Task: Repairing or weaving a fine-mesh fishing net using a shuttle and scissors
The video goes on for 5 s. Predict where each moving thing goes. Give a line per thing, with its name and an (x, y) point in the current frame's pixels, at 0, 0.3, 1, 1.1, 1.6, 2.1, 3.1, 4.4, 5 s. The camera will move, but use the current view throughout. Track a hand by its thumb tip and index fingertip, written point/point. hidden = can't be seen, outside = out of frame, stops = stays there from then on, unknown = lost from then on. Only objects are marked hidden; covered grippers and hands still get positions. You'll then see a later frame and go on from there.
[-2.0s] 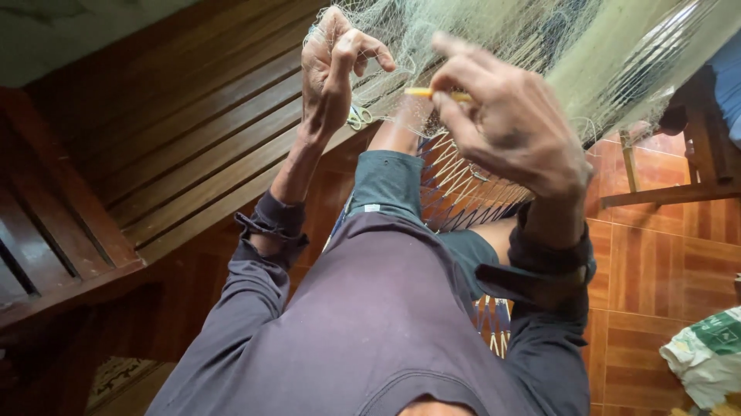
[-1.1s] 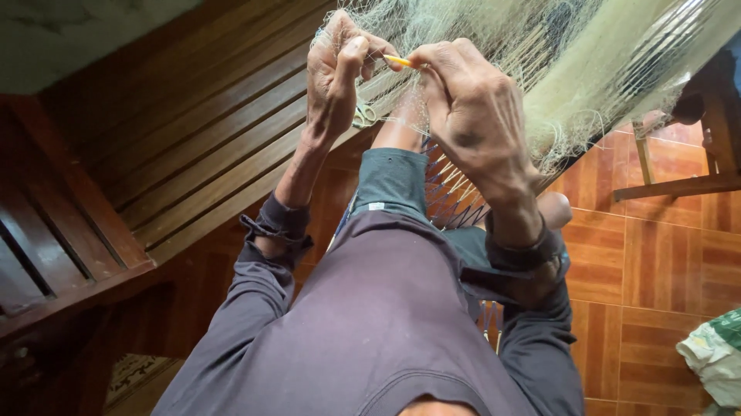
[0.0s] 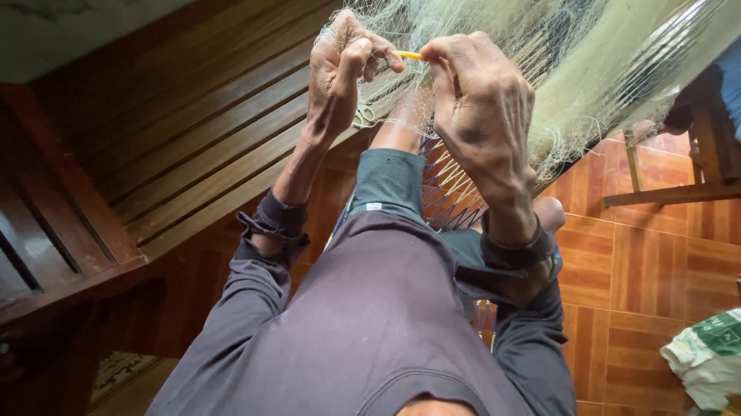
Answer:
yellow netting shuttle: (416, 55) (428, 43) (421, 41) (421, 42) (431, 58) (404, 76) (495, 224) (605, 299) (522, 212)
fine-mesh fishing net: (562, 58) (571, 60) (569, 64) (569, 64) (561, 70) (557, 78) (558, 85) (527, 55) (517, 61)
left hand: (368, 45)/(383, 59) (368, 46)/(386, 64) (373, 43)/(391, 70) (373, 43)/(393, 71) (386, 53)/(397, 75) (381, 62)/(393, 82) (431, 94)/(440, 114) (500, 129)/(502, 151) (431, 91)/(447, 112)
right hand: (437, 60)/(429, 56) (450, 45)/(442, 41) (443, 54)/(430, 44) (443, 52)/(430, 45) (426, 65)/(436, 39) (382, 80)/(383, 72) (504, 235)/(509, 224) (633, 324)/(643, 296) (535, 225)/(536, 209)

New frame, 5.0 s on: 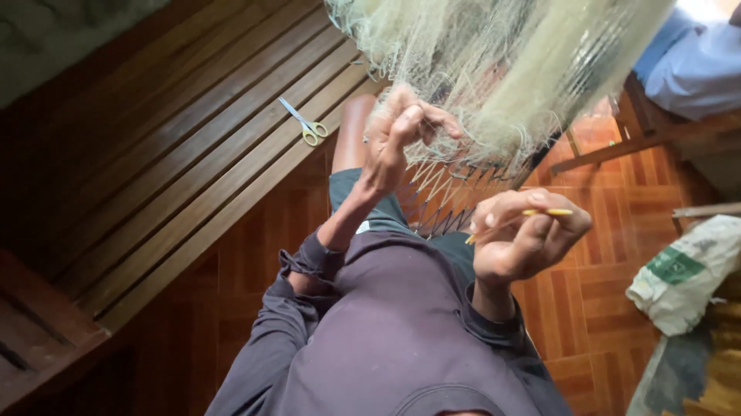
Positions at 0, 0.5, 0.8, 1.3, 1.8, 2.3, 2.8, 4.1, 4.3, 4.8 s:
yellow netting shuttle: (530, 213) (456, 183) (429, 189) (368, 226) (408, 168) (407, 92) (385, 144) (402, 62) (419, 52) (513, 156)
fine-mesh fishing net: (498, 69) (516, 73) (514, 78) (516, 91) (526, 92) (529, 98) (531, 99) (539, 96) (538, 95) (521, 83)
left hand: (418, 109)/(434, 126) (334, 79)/(351, 88) (313, 66)/(331, 74) (323, 69)/(355, 82) (353, 70)/(342, 69) (363, 69)/(349, 74) (365, 70)/(352, 76) (361, 78)/(359, 84) (345, 72)/(361, 88) (325, 66)/(355, 82)
right hand: (548, 225)/(541, 207) (457, 194)/(445, 182) (432, 201)/(419, 189) (374, 231)/(361, 219) (407, 141)/(405, 105) (411, 109)/(403, 97) (384, 110)/(374, 101) (406, 78)/(420, 45) (415, 67)/(410, 57) (541, 174)/(538, 159)

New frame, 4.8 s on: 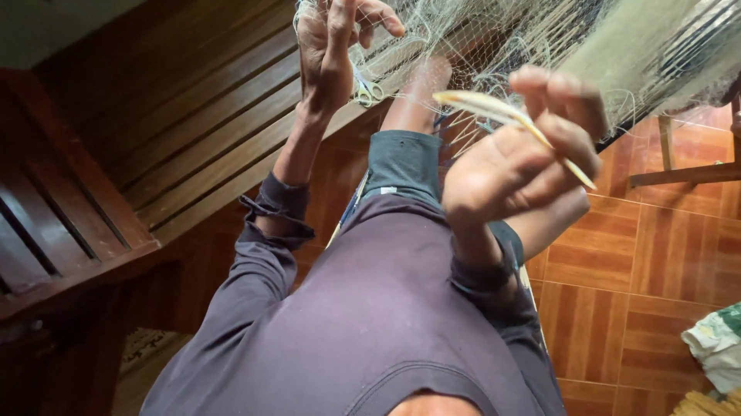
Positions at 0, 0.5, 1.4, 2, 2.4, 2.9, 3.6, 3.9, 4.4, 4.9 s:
yellow netting shuttle: (519, 118) (442, 141) (392, 164) (512, 116) (482, 23) (469, 30) (464, 30) (472, 32) (486, 48) (530, 22)
fine-mesh fishing net: (573, 46) (568, 59) (564, 58) (560, 47) (565, 52) (561, 59) (562, 59) (563, 60) (556, 56) (600, 56)
left hand: outside/(384, 24) outside/(390, 28) outside/(390, 31) (343, 2)/(376, 34) (359, 5)/(382, 28) (352, 0)/(380, 19) outside/(403, 19) outside/(411, 21) (366, 15)/(403, 29) (373, 14)/(375, 41)
right hand: (548, 145)/(546, 125) (459, 102)/(436, 101) (387, 162)/(354, 146) (465, 114)/(450, 114) (445, 7)/outside (429, 13)/(432, 20) (424, 13)/(425, 22) (432, 15)/(434, 25) (446, 29)/(447, 43) outside/(465, 19)

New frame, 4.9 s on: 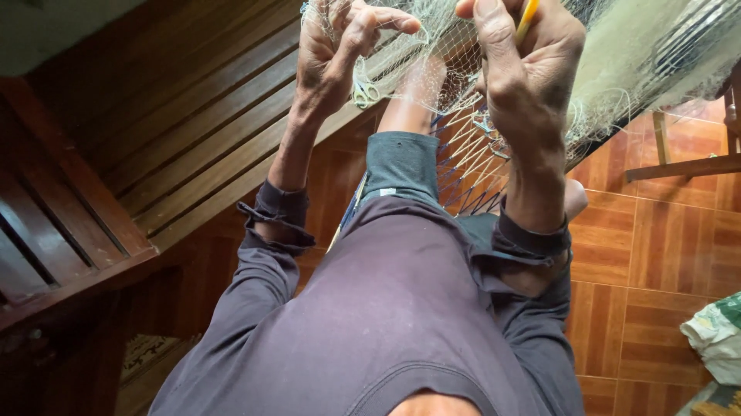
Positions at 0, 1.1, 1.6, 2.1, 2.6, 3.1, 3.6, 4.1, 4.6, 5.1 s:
yellow netting shuttle: (526, 18) (356, 160) (465, 142) (428, 46) (426, 10) (437, 10) (432, 25) (434, 22) (444, 38) (465, 138)
fine-mesh fishing net: (596, 52) (588, 54) (573, 44) (599, 29) (589, 31) (581, 30) (577, 34) (573, 37) (577, 55) (578, 57)
left hand: (368, 13)/(370, 40) (410, 48)/outside outside/(369, 9) outside/(354, 22) (364, 1)/(350, 25) outside/(353, 25) (374, 6)/(356, 26) (367, 1)/(357, 24) (390, 23)/(384, 40) (372, 14)/(363, 33)
right hand: outside/(461, 17) (353, 142)/(353, 100) (437, 140)/(414, 111) (446, 53)/(435, 33) (442, 16)/(443, 13) (441, 11)/(437, 5) (440, 30)/(433, 14) (451, 23)/(436, 15) (397, 33)/(406, 14) (480, 136)/(484, 157)

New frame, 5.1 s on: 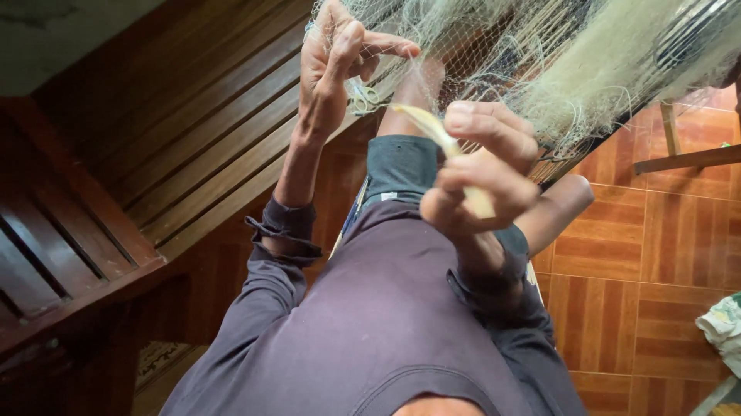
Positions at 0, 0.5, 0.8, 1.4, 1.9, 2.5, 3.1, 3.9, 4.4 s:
yellow netting shuttle: (449, 148) (495, 85) (438, 114) (416, 163) (414, 163) (469, 138) (437, 155) (472, 78) (420, 24)
fine-mesh fishing net: (567, 58) (578, 59) (582, 64) (572, 69) (574, 67) (562, 64) (563, 60) (567, 60) (573, 52)
left hand: (359, 24)/(352, 43) (358, 36)/(343, 52) (362, 36)/(344, 51) (390, 30)/(365, 37) (397, 22)/(390, 47) (352, 10)/(395, 25) (363, 12)/(399, 44) (349, 11)/(352, 36) (351, 14)/(348, 39)
right hand: (464, 145)/(469, 166) (492, 94)/(479, 90) (425, 125)/(402, 107) (401, 162)/(386, 154) (402, 159)/(388, 157) (447, 130)/(428, 134) (411, 152)/(395, 154) (466, 99)/(447, 74) (451, 52)/(430, 24)

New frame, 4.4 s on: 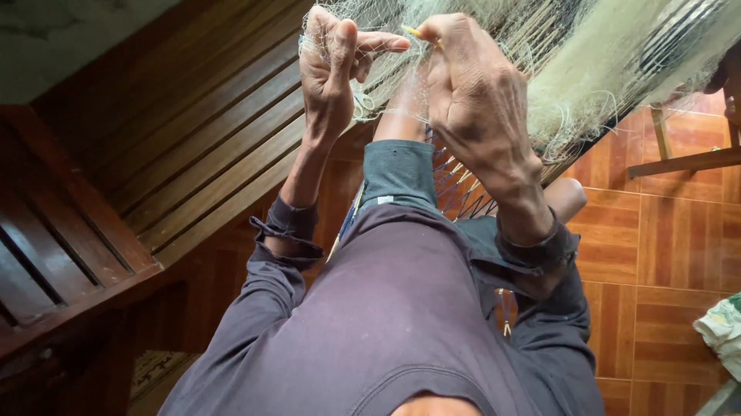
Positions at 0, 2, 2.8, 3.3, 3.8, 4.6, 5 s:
yellow netting shuttle: (413, 32) hidden hidden (524, 14) (539, 17) (486, 83) (467, 88)
fine-mesh fishing net: (562, 58) (489, 53) (594, 63) (599, 63) (598, 59) (556, 71) (565, 71)
left hand: (347, 23)/(344, 47) (354, 44)/(343, 40) (384, 37)/(352, 37) (391, 36)/(361, 38) (388, 36)/(367, 39) (375, 43)/(375, 48) (355, 48)/(358, 49)
right hand: (445, 59)/(423, 33) outside outside/(475, 57) outside/(496, 31) outside/(432, 22) (456, 49)/(451, 55) (445, 50)/(441, 57)

